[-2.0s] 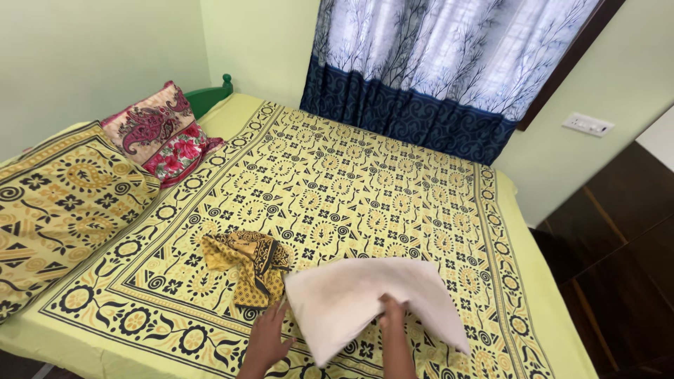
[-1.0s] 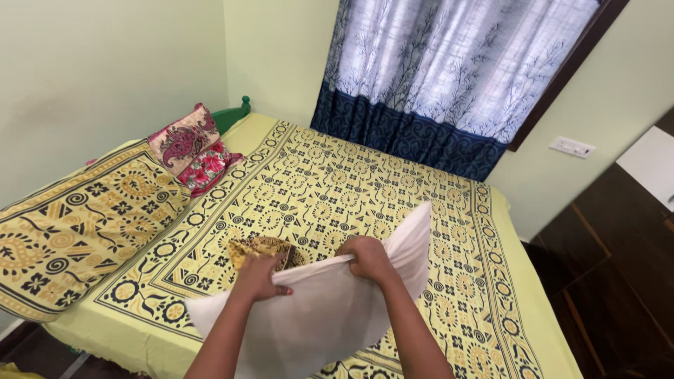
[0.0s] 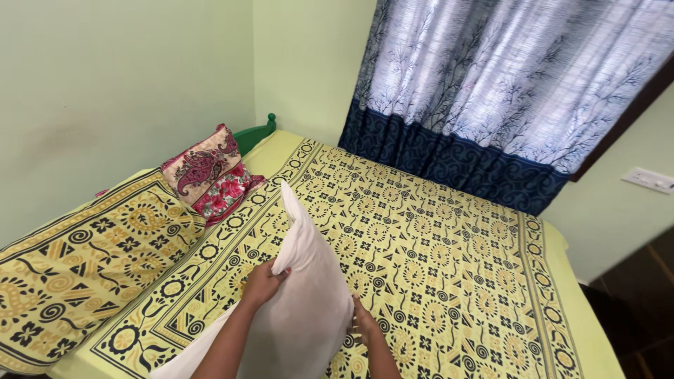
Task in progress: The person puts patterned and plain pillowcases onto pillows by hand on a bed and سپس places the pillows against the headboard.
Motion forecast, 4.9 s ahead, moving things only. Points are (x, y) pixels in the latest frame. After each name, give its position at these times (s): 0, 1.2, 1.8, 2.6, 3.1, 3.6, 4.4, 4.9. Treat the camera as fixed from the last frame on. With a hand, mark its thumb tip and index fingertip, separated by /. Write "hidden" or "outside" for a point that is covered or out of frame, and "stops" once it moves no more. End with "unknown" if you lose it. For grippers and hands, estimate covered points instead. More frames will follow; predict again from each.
bare white pillow: (297, 305) (283, 231) (273, 239) stops
yellow patterned pillowcase: (277, 308) (277, 308) (277, 308) (301, 307) (309, 285) (324, 291) (298, 312) (282, 317)
left hand: (290, 271)/(285, 261) (259, 241)/(248, 208) (275, 283)/(278, 252) (279, 293)/(276, 268) (315, 279)/(301, 239) (322, 283)/(309, 237) (282, 252)/(275, 248) (299, 263)/(295, 257)
right hand: (353, 289)/(350, 308) (317, 251)/(327, 241) (312, 289)/(324, 277) (327, 277)/(328, 278) (330, 233)/(332, 240) (338, 235)/(336, 233) (374, 233)/(373, 226) (311, 282)/(321, 246)

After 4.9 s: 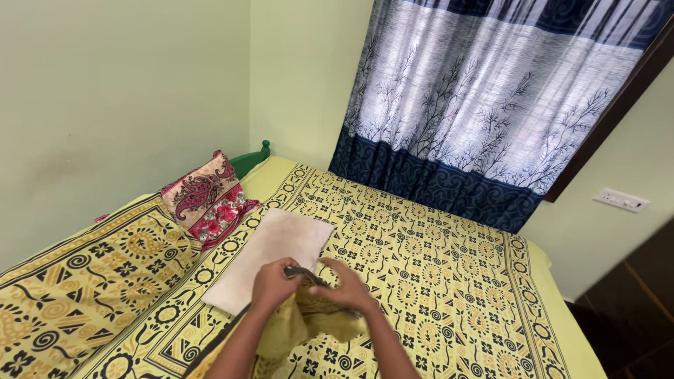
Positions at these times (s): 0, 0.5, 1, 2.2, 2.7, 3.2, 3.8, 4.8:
yellow patterned pillowcase: (290, 324) (283, 328) (302, 317) (329, 326) (348, 312) (369, 299) (365, 284) (399, 198)
left hand: (302, 276)/(298, 270) (302, 291)/(295, 270) (272, 293)/(266, 276) (344, 292)/(353, 273) (317, 308)/(316, 299) (310, 305)/(312, 284) (304, 227)/(300, 221) (362, 175)/(369, 164)
right hand: (313, 294)/(321, 260) (305, 288)/(302, 290) (352, 252)/(342, 252) (346, 307)/(339, 279) (374, 260)/(377, 250) (412, 255)/(415, 250) (426, 256)/(435, 246) (475, 217)/(478, 207)

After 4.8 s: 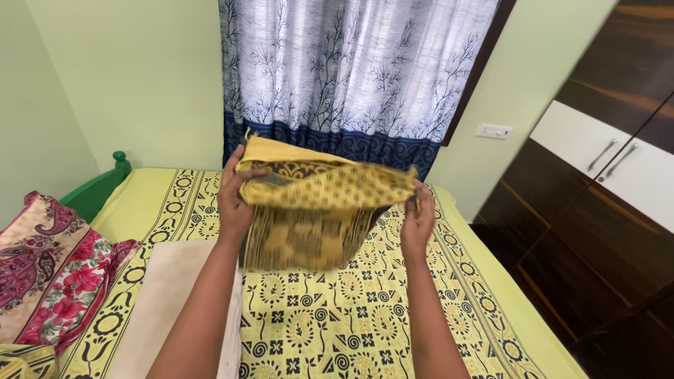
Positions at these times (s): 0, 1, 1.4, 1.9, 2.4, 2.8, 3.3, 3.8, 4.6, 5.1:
bare white pillow: (174, 311) (174, 311) (174, 311) (174, 311) (174, 311) (175, 329) (179, 328) (207, 353) outside outside
yellow patterned pillowcase: (316, 205) (310, 311) (308, 297) stops
left hand: (258, 192)/(262, 175) outside/(231, 358) outside/(201, 375) outside outside outside outside outside outside outside
right hand: (410, 203)/(410, 191) (319, 377)/(319, 352) (272, 377)/(270, 358) outside/(218, 362) outside/(214, 368) outside/(220, 363) (217, 364)/(228, 338) (261, 343)/(261, 317) outside/(361, 374) outside

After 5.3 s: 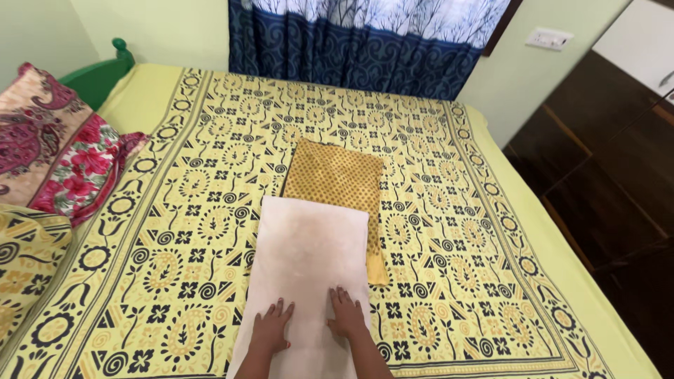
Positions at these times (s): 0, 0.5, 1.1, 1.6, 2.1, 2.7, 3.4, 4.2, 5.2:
bare white pillow: (307, 293) (307, 293) (307, 293) (307, 293) (307, 293) (314, 288) (311, 293) (319, 328) (312, 326)
left hand: (287, 348)/(292, 303) (285, 352)/(292, 307) (278, 351)/(286, 309) (295, 307)/(297, 279) (297, 300)/(308, 259) (298, 300)/(306, 262) (283, 263)/(255, 242) (303, 286)/(314, 251) (309, 278)/(311, 266)
right hand: (328, 323)/(333, 289) (324, 327)/(326, 291) (328, 293)/(331, 267) (332, 296)/(330, 269) (335, 292)/(335, 267) (348, 279)/(370, 255) (352, 288)/(366, 261) (341, 275)/(360, 250) (344, 281)/(342, 266)

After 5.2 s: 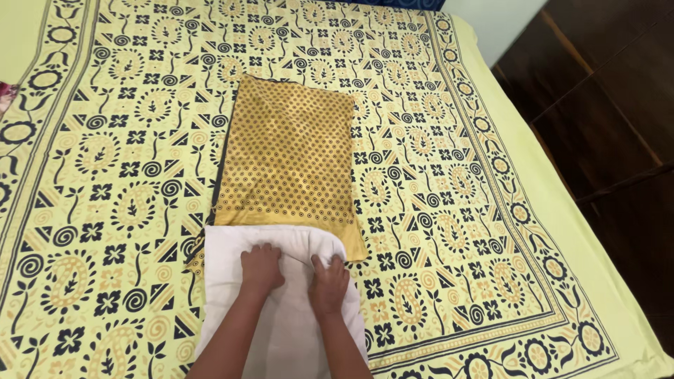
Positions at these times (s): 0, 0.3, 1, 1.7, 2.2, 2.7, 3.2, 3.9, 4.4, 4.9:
bare white pillow: (284, 321) (280, 318) (273, 318) (278, 323) (284, 315) (289, 301) (294, 303) (307, 307) (308, 308) (282, 313)
yellow patterned pillowcase: (286, 163) (286, 163) (293, 155) (298, 154) (291, 147) (286, 147) (283, 144) (274, 149) (267, 155) (271, 158)
left hand: (275, 274)/(277, 257) (306, 224)/(307, 221) (326, 236)/(324, 232) (329, 198)/(321, 194) (326, 210)/(324, 201) (276, 216)/(284, 195) (271, 208)/(276, 191) (215, 179)/(215, 168) (272, 216)/(272, 201) (244, 220)/(249, 202)
right hand: (318, 273)/(315, 256) (314, 280)/(313, 266) (314, 286)/(318, 274) (315, 287)/(318, 274) (316, 253)/(308, 241) (309, 222)/(311, 215) (241, 268)/(267, 238) (282, 249)/(290, 233) (260, 263)/(267, 249) (319, 237)/(348, 225)

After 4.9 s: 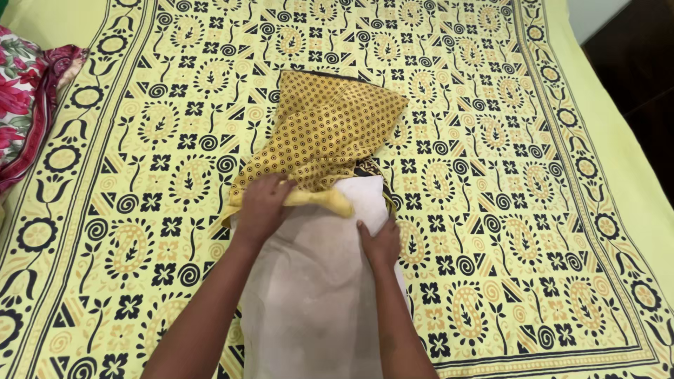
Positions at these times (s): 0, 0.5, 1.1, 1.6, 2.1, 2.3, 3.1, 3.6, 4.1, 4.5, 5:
bare white pillow: (316, 295) (319, 290) (320, 287) (329, 295) (332, 286) (332, 287) (335, 291) (333, 281) (334, 285) (325, 285) (321, 279)
yellow patterned pillowcase: (321, 142) (319, 144) (319, 139) (338, 172) (345, 167) (346, 168) (340, 175) (341, 182) (337, 193) stops
left hand: (286, 200)/(293, 183) (309, 206)/(319, 193) (311, 199)/(312, 188) (354, 245)/(373, 235) (284, 216)/(253, 175) (285, 218)/(255, 182) (278, 222)/(278, 208) (288, 264)/(285, 254) (282, 271)/(280, 252) (349, 251)/(351, 215) (372, 222)/(375, 215)
right hand: (360, 223)/(391, 214) (356, 232)/(372, 214) (358, 232)/(373, 205) (370, 221)/(374, 200) (328, 245)/(340, 226) (282, 247)/(302, 220) (295, 232)/(304, 214) (314, 219)/(323, 202) (396, 246)/(409, 242) (362, 243)/(378, 226) (349, 256)/(369, 233)

